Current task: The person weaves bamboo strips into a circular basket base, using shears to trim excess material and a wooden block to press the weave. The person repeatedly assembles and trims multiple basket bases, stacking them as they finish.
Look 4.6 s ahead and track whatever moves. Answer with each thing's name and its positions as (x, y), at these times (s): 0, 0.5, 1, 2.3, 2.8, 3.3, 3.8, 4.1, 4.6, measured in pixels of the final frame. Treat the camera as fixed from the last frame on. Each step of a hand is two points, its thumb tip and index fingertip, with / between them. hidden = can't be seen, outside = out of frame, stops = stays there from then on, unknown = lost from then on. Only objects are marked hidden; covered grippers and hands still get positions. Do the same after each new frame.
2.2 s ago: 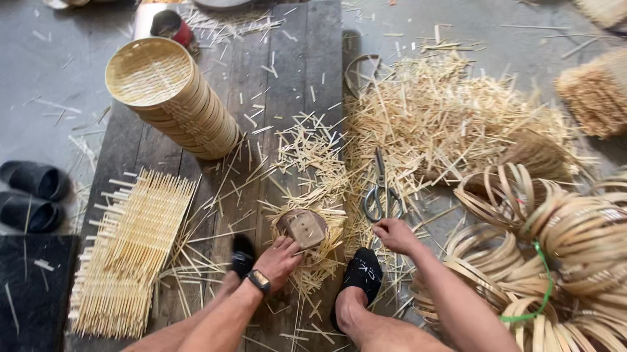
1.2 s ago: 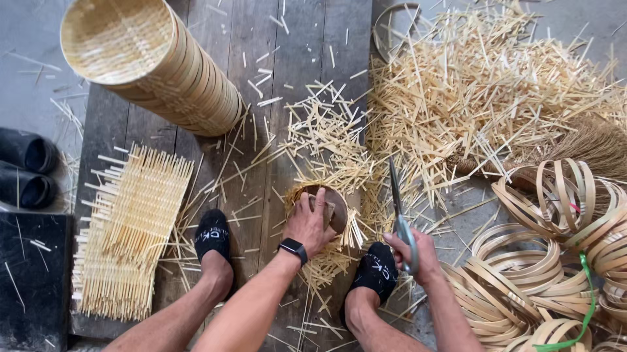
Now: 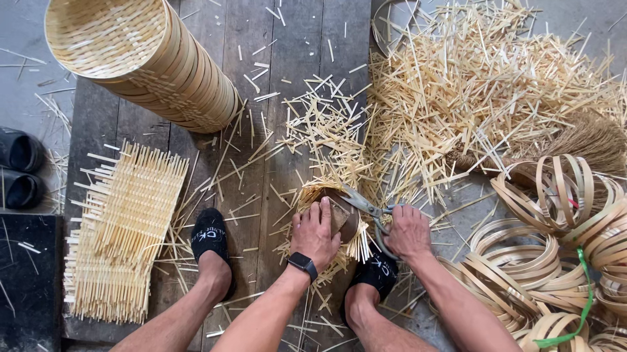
round wooden press block: (332, 217) (334, 223) (331, 228) (325, 218) (330, 225) (327, 226) (326, 228) (323, 229) (321, 231)
small round woven basket: (331, 214) (333, 221) (330, 225) (324, 218) (328, 223) (325, 224) (325, 227) (322, 228) (321, 232)
left hand: (337, 238)/(324, 197) (329, 241)/(331, 201) (326, 244)/(343, 210) (337, 234)/(317, 198) (340, 242)/(324, 202) (327, 246)/(331, 208) (339, 253)/(340, 220) (339, 251)/(338, 226) (334, 262)/(343, 246)
right hand: (387, 229)/(398, 219) (389, 215)/(397, 215) (382, 223)/(395, 217) (385, 221)/(400, 210) (381, 221)/(399, 215) (383, 221)/(397, 217) (378, 219)/(391, 212) (404, 216)/(405, 219) (406, 224)/(404, 222)

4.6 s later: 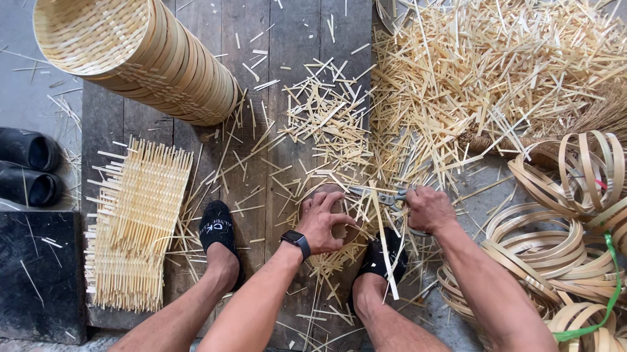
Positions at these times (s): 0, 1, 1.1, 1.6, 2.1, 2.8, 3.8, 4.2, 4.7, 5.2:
metal shears: (391, 198) (439, 166) stops
round wooden press block: (329, 213) (342, 227) (342, 227) (342, 227) (342, 224) (337, 212) (382, 231) (376, 237) (373, 239) (371, 236)
small round woven basket: (329, 213) (336, 219) (337, 223) (341, 225) (341, 224) (337, 212) (310, 201) (325, 171) (89, 2) outside
left hand: (343, 244)/(352, 227) (332, 185)/(327, 182) (341, 191)/(336, 190) (334, 185)/(332, 184) (318, 213)/(310, 210) (320, 226)/(323, 226) (297, 184)/(287, 179) (314, 210)/(323, 199) (98, 61)/(111, 44) (92, 61)/(107, 44)
right hand: (419, 203)/(417, 201) (372, 216)/(378, 202) (364, 216)/(369, 203) (367, 219)/(374, 210) (369, 225)/(371, 225) (359, 229)/(358, 232) (388, 238)/(385, 217) stops

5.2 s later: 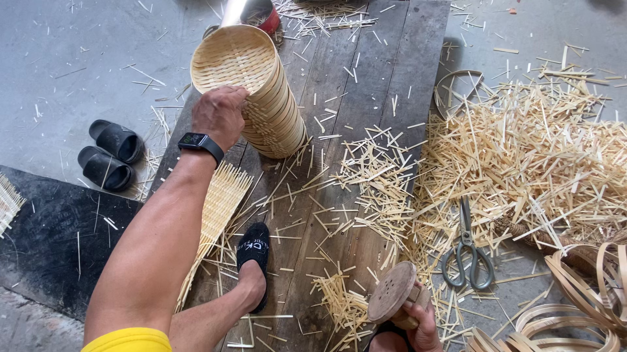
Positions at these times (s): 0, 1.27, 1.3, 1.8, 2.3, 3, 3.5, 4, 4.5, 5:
round wooden press block: (396, 294) (364, 245) stops
small round woven basket: (234, 62) (243, 71) (243, 71) (243, 71) (235, 79) (174, 18) hidden hidden hidden hidden
tall stack of woven baskets: (253, 95) (253, 95) (253, 95) (253, 95) (245, 91) (198, 40) (199, 34) (235, 56) stops
square woven bamboo mat: (220, 202) (220, 202) (220, 202) (220, 202) (220, 202) (220, 202) (220, 202) (220, 202) (203, 201) (244, 169)
left hand: (235, 100)/(248, 93) (259, 221)/(245, 204) (250, 221)/(235, 204) (298, 175)/(245, 157) (294, 152)/(251, 143) (261, 100)/(217, 95) (257, 85)/(214, 80) (254, 132)/(219, 110) (231, 227)/(210, 214) (245, 177)/(243, 187)
right hand: (410, 303)/(407, 280) (398, 287)/(394, 285) (398, 291)/(394, 288) (405, 299)/(403, 299) (428, 266)/(430, 267) (323, 164)/(329, 153) (322, 165)/(328, 153) (327, 165)/(332, 151) (487, 221)/(476, 192) (467, 309)/(466, 297)

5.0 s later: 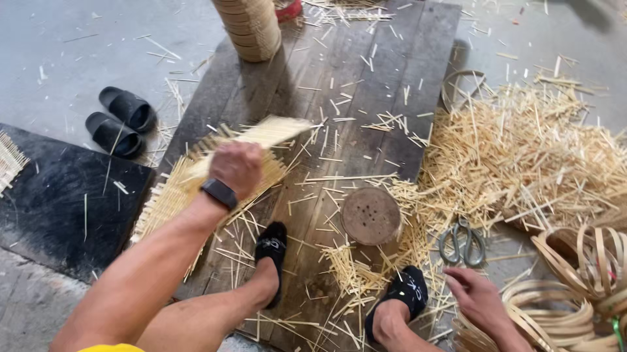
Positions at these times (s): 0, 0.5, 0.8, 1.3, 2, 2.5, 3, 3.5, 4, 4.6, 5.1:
square woven bamboo mat: (255, 140) (365, 219) (362, 219) (360, 223) (359, 217) (367, 215) stops
bundle of bamboo hoops with green tie: (573, 298) (573, 298) (573, 298) (573, 298) (573, 298) (573, 298) outside outside outside stops
thin bamboo hoop: hidden hidden hidden hidden hidden hidden hidden hidden hidden (541, 264) (558, 268)
bamboo rim hoop: hidden hidden hidden hidden hidden hidden hidden hidden hidden (554, 263) (584, 269)
left hand: (255, 148)/(251, 158) (341, 257)/(352, 238) (336, 214)/(329, 208) (333, 218)/(327, 215) (345, 251)/(344, 252) (357, 251)/(355, 254) (364, 266)/(360, 261) (355, 266)/(353, 264) (354, 270)/(351, 268) (359, 271)/(356, 268) (363, 274)/(360, 270)
right hand: (448, 278)/(447, 269) (393, 231)/(394, 225) (391, 227)/(394, 222) (390, 231)/(393, 227) (391, 227)/(396, 223) (443, 334)/(461, 316) outside/(493, 325) outside/(551, 349) (577, 282)/(617, 275) (519, 293)/(515, 287) (555, 304)/(566, 301)

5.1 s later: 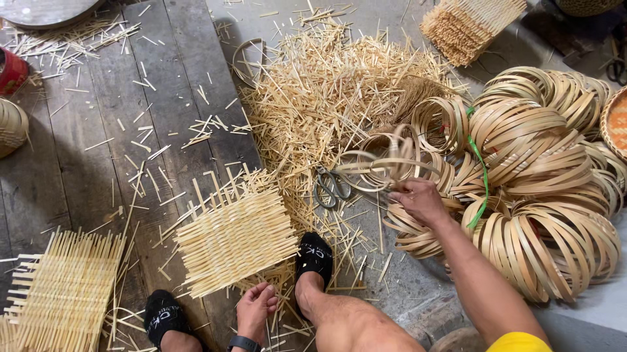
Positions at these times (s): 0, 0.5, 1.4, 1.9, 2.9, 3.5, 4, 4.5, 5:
thin bamboo hoop: (377, 172) (339, 199) stops
bamboo rim hoop: (390, 161) (393, 169) (376, 170) (291, 267) (269, 307) (221, 280) (216, 256) (231, 248) (234, 249)
left hand: (270, 287)/(267, 285) (269, 287)/(266, 284) (287, 291)/(287, 296) (228, 231)/(249, 226) (185, 244)/(214, 281) (173, 248)/(181, 269) (167, 251)/(167, 255) (199, 257)/(195, 252) (202, 259)/(197, 257)
right hand: (388, 198)/(393, 191) (423, 178)/(438, 167) (389, 176)/(400, 172) (319, 278)/(319, 274) (216, 279)/(216, 269) (241, 221)/(263, 239) (249, 229)/(252, 227) (257, 228)/(257, 221) (261, 229)/(261, 226)

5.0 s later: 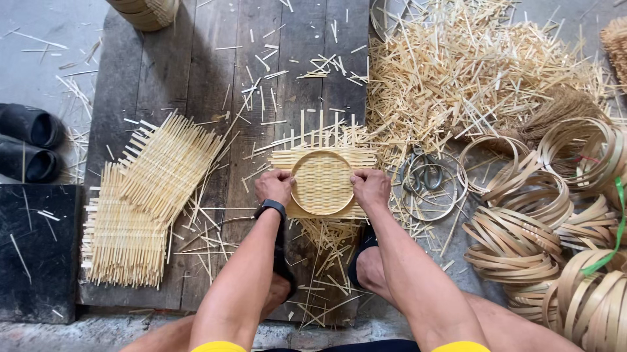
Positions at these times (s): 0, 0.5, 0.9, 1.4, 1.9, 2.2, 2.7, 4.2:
square woven bamboo mat: (322, 180) (322, 180) (322, 180) (327, 163) (329, 163) (329, 162) (321, 169) (318, 186)
left hand: (292, 178)/(288, 174) (290, 181)/(286, 178) (288, 178)/(286, 173) (320, 144)/(320, 138) (319, 147)/(319, 141) (316, 148)/(318, 146) (316, 145)/(315, 150) (290, 172)/(291, 179)
right hand: (354, 177)/(354, 174) (353, 180)/(356, 176) (353, 176)/(356, 173) (312, 205)/(306, 163) (305, 204)/(304, 165) (312, 210)/(310, 183) (327, 146)/(325, 145) (292, 156)/(309, 160)

